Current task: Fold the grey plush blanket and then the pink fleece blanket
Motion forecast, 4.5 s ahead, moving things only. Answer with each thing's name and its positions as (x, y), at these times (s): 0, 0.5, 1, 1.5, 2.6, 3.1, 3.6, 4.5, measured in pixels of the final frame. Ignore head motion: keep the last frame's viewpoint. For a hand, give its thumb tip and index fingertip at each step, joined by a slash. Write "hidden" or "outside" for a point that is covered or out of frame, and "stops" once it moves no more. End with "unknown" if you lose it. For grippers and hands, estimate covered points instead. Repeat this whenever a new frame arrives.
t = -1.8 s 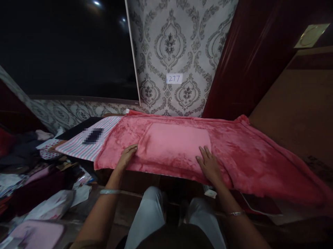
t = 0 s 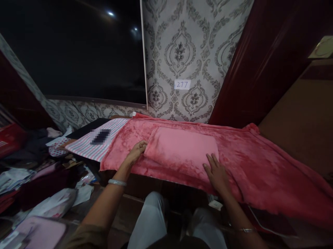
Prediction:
left hand: (150, 148)/(148, 147) (155, 152)/(148, 151) (149, 147)/(152, 145) (153, 147)/(155, 144) (163, 129)/(164, 125) (163, 126)/(164, 124) (161, 134)/(161, 131) (150, 152)/(152, 149)

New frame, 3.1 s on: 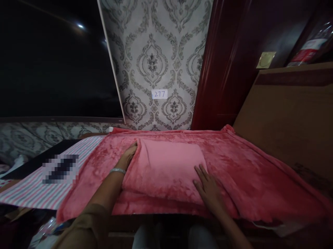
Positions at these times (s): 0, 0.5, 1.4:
left hand: (145, 144)/(146, 141) (142, 155)/(143, 150) (130, 183)/(133, 175)

